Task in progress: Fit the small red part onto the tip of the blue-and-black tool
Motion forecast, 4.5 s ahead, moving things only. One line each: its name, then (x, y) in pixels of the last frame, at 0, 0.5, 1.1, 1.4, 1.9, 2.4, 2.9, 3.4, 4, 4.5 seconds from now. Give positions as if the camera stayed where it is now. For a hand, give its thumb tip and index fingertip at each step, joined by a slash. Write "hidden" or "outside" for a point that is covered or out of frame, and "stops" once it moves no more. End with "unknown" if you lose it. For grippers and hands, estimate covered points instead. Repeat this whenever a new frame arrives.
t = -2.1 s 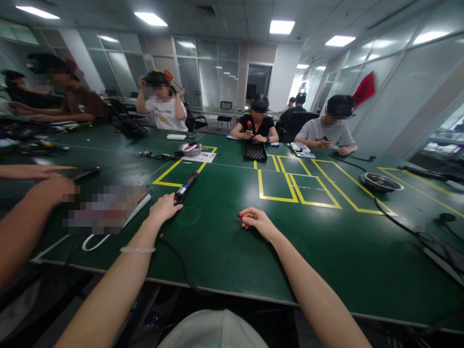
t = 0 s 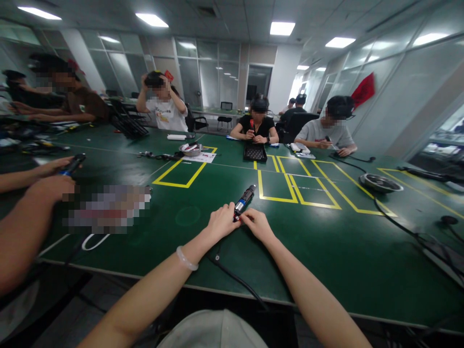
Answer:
blue-and-black corded electric screwdriver: (243, 203) (226, 199) (183, 188) (182, 190) (182, 190) (182, 190) (182, 190) (182, 189) (221, 198) (242, 204)
small red part: (237, 217) (214, 207) (174, 199) (179, 201) (216, 205) (238, 222) stops
left hand: (240, 220)/(233, 211) (220, 216)/(214, 206) (181, 202)/(174, 195) (181, 203)/(178, 198) (217, 208)/(216, 207) (240, 226)/(236, 226) (204, 205)/(204, 193) (182, 205)/(175, 196) (221, 218)/(216, 207) (237, 226)/(234, 214)

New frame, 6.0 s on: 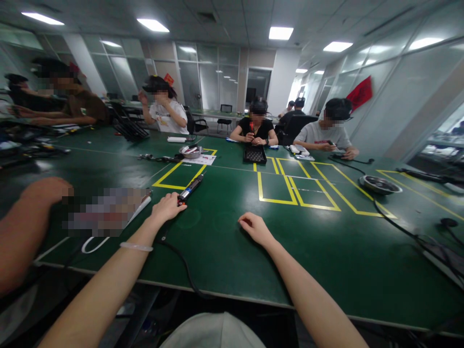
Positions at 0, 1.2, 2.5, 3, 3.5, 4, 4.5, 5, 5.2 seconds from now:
blue-and-black corded electric screwdriver: (189, 189) (184, 192) (186, 190) (221, 197) (243, 204) (243, 205) (241, 203) (204, 194) (189, 191)
small red part: (179, 200) (241, 214) (240, 220) (240, 217) (239, 222) (237, 219) (232, 214) (193, 206) (179, 201)
left hand: (186, 204)/(179, 198) (243, 219)/(243, 220) (186, 204)/(179, 198) (222, 214)/(215, 207) (239, 225)/(236, 214) (242, 224)/(235, 214) (236, 220)/(230, 212) (200, 210)/(193, 203) (187, 204)/(180, 198)
right hand: (241, 222)/(238, 224) (245, 213)/(245, 216) (240, 220)/(245, 219) (241, 220)/(244, 219) (241, 224)/(242, 223) (242, 221)/(240, 222) (246, 217)/(243, 215) stops

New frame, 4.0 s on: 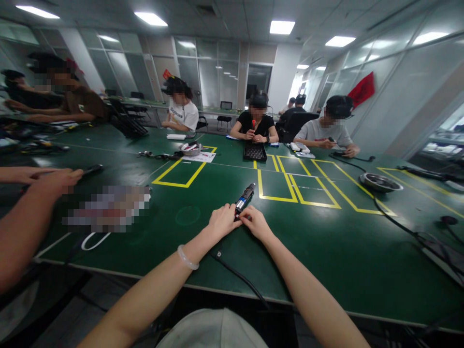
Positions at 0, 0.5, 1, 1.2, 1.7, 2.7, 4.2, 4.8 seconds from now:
blue-and-black corded electric screwdriver: (243, 202) (241, 200) (203, 191) (189, 188) (181, 187) (181, 187) (227, 198) (239, 202)
small red part: (237, 217) (232, 211) (193, 203) (179, 198) (177, 199) (240, 221) (238, 218) (235, 220)
left hand: (242, 221)/(235, 212) (236, 217)/(230, 209) (200, 207)/(193, 201) (187, 202)/(179, 196) (180, 199)/(175, 196) (242, 225)/(238, 225) (228, 218)/(221, 209) (236, 224)/(232, 213)

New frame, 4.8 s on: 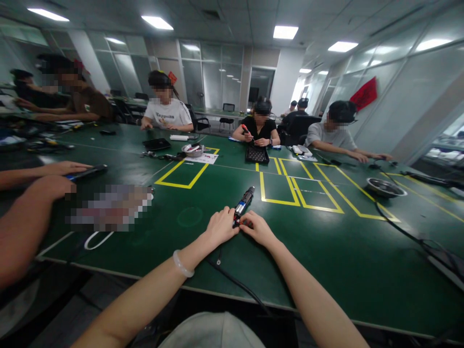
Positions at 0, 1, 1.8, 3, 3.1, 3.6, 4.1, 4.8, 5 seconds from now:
blue-and-black corded electric screwdriver: (243, 205) (218, 196) (184, 190) (184, 190) (184, 190) (184, 190) (183, 190) (218, 196) (233, 202)
small red part: (238, 223) (207, 209) (179, 203) (245, 222) (245, 220) (245, 220) (245, 220) (242, 221) (240, 220)
left hand: (239, 227)/(235, 216) (211, 217)/(205, 209) (181, 205)/(177, 201) (249, 226)/(244, 223) (249, 227)/(244, 224) (234, 218)/(240, 217) (180, 204)/(174, 198) (216, 217)/(211, 209) (230, 223)/(225, 213)
right hand: (242, 226)/(241, 225) (244, 223)/(240, 219) (244, 223)/(240, 221) (246, 220)/(246, 221) (246, 220)/(246, 221) (247, 218)/(246, 218) (247, 218)/(245, 218) (244, 221)/(245, 219) (243, 222)/(243, 219)

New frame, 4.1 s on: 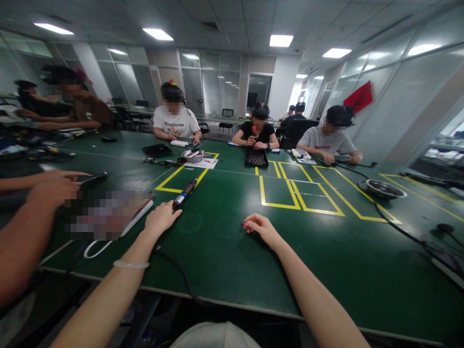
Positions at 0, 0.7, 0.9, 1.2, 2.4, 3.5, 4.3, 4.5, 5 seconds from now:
blue-and-black corded electric screwdriver: (183, 195) (218, 202) (233, 207) (244, 210) (247, 208) (189, 194) stops
small red part: (245, 225) (242, 225) (241, 225) (240, 227) (240, 226) (179, 206) (215, 212) (223, 213) (241, 225)
left hand: (180, 209)/(174, 204) (217, 223)/(212, 214) (230, 228)/(225, 218) (239, 232)/(236, 221) (241, 228)/(238, 220) (187, 210)/(179, 205) (197, 205)/(194, 204) (225, 214)/(223, 214) (244, 230)/(239, 230)

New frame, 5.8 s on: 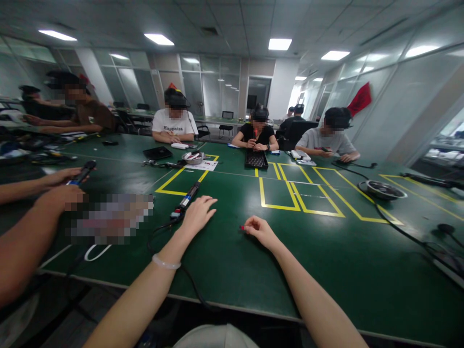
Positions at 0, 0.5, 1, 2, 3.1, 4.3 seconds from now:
blue-and-black corded electric screwdriver: (186, 200) (187, 200) (195, 200) (245, 212) (240, 208) (185, 197)
small red part: (242, 228) (242, 227) (242, 227) (243, 227) (231, 219) (181, 210)
left hand: (215, 210)/(216, 201) (188, 215)/(181, 207) (199, 217)/(191, 210) (240, 233)/(239, 220) (235, 225)/(229, 217) (184, 210)/(179, 205)

